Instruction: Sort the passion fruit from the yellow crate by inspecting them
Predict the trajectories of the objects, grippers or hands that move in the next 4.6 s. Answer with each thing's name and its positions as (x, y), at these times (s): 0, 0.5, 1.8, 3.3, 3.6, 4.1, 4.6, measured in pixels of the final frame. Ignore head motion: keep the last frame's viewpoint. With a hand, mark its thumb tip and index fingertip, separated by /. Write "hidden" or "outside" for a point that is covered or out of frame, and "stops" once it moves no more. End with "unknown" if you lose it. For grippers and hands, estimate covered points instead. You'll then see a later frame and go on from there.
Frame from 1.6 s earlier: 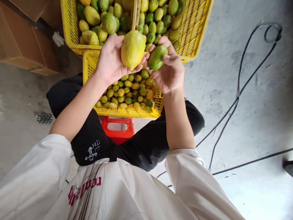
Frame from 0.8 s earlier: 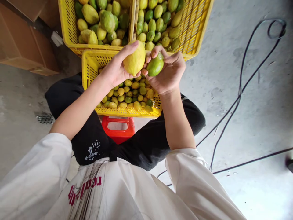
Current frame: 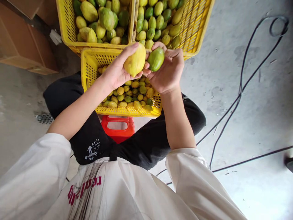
large yellow fruit: (135, 59) (135, 56) (136, 58) (129, 59) (135, 66) (133, 59) (134, 67)
small dark green fruit: (156, 59) (162, 56) (153, 58) (150, 66) (152, 68) (152, 62) (153, 70)
left hand: (137, 38)/(146, 47) (135, 39)/(148, 33) (128, 45)/(144, 47) (133, 46)/(138, 48) (138, 51)/(145, 56) (126, 48)/(139, 48) (140, 52)/(145, 54)
right hand: (161, 48)/(158, 48) (156, 51)/(159, 44) (146, 56)/(154, 50) (143, 55)/(148, 55) (146, 50)/(147, 59) (152, 54)/(155, 51) (146, 50)/(149, 61)

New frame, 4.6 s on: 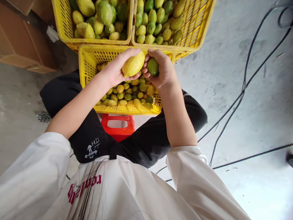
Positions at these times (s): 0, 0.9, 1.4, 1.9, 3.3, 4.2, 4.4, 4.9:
large yellow fruit: (133, 64) (135, 59) (132, 55) (135, 63) (129, 44) (131, 50) (130, 37) (128, 71)
small dark green fruit: (153, 67) (150, 66) (152, 54) (155, 61) (160, 49) (158, 52) (162, 42) (141, 78)
left hand: (139, 47)/(144, 49) (140, 62)/(137, 42) (126, 41)/(140, 44) (142, 47)/(146, 52) (118, 33)/(137, 27) (127, 35)/(138, 27) (116, 33)/(136, 23) (137, 76)/(133, 68)
right hand: (145, 45)/(149, 56) (140, 48)/(149, 56) (157, 50)/(157, 40) (149, 49)/(152, 49) (169, 27)/(167, 30) (161, 43)/(161, 42) (171, 40)/(173, 24) (125, 66)/(135, 79)

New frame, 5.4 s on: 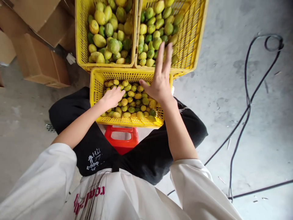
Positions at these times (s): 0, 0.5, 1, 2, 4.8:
large yellow fruit: (122, 74) (109, 59) stops
left hand: (118, 102)/(124, 94) (118, 74)/(92, 13) (112, 94)/(108, 77) (116, 91)/(121, 87) (110, 89)/(115, 84)
right hand: (141, 79)/(157, 43) (140, 97)/(137, 92) (139, 101)/(138, 97) (111, 117)/(107, 115) unknown

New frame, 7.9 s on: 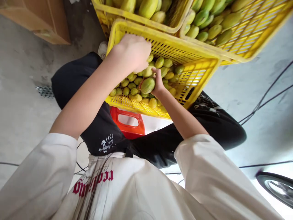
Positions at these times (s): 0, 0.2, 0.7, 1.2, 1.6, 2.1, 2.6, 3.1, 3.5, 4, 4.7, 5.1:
large mottled green-yellow fruit: (147, 86) (167, 83) (202, 51) (207, 27) (226, 17) (185, 22) (190, 32) (183, 35) (176, 35) (182, 43) (174, 42) (184, 32)
oblong light green fruit: (148, 71) (181, 60) (212, 48) (267, 27) (250, 41) (246, 32) (233, 52) (228, 49) (242, 35) (217, 52) (200, 56) (213, 46)
left hand: (145, 64)/(141, 54) (171, 85)/(162, 69) (220, 62)/(211, 47) outside/(234, 14) outside/(248, 16) outside/(213, 6) outside/(211, 23) outside/(195, 27) (218, 8)/(195, 22) (202, 3)/(205, 20) (194, 15)/(190, 27) outside/(205, 7)
right hand: (151, 58)/(144, 71) (194, 49)/(168, 65) unknown

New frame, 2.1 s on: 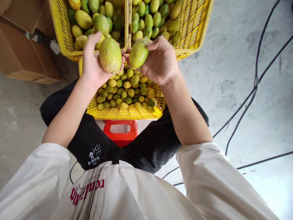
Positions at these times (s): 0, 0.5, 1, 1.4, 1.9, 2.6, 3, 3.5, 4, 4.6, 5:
large mottled green-yellow fruit: (110, 56) (114, 60) (113, 63) (110, 63) (113, 67) (110, 68) (111, 61) (114, 71) (113, 54) (121, 69) (113, 66)
oblong light green fruit: (139, 53) (141, 65) (141, 63) (135, 57) (136, 66) (133, 70) (133, 63) (137, 70) (141, 56) (135, 70) (130, 63)
left hand: (109, 33)/(126, 41) (123, 38)/(131, 49) (110, 39)/(124, 53) (117, 47)/(123, 50) (108, 47)/(119, 52) (111, 51)/(115, 57) (102, 45)/(113, 47) (111, 47)/(124, 58) (111, 44)/(114, 45) (116, 55)/(125, 57) (119, 54)/(121, 53)
right hand: (146, 44)/(138, 41) (136, 45)/(133, 53) (130, 47)/(132, 55) (141, 49)/(133, 45) (131, 59)/(130, 56) (123, 63)/(128, 59) (139, 52)/(131, 48) (129, 54)/(132, 58) (144, 48)/(139, 42) (125, 60)/(129, 57) (136, 59)/(130, 51)

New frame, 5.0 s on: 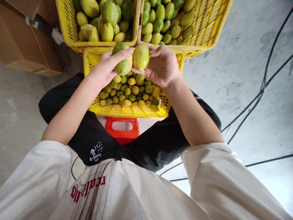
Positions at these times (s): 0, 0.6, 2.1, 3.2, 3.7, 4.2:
large mottled green-yellow fruit: (122, 59) (126, 65) (129, 53) (128, 56) (127, 55) (129, 61)
oblong light green fruit: (141, 57) (147, 60) (147, 57) (152, 58) (146, 56) (149, 59)
left hand: (131, 45)/(132, 45) (126, 51)/(134, 49) (128, 47)/(125, 25) (130, 48)/(134, 43) (124, 43)/(134, 27) (130, 47)/(141, 42)
right hand: (148, 52)/(143, 43) (139, 59)/(146, 50) (152, 56)/(150, 44) (154, 54)/(152, 45) (144, 43)/(147, 47) (141, 49)/(147, 52)

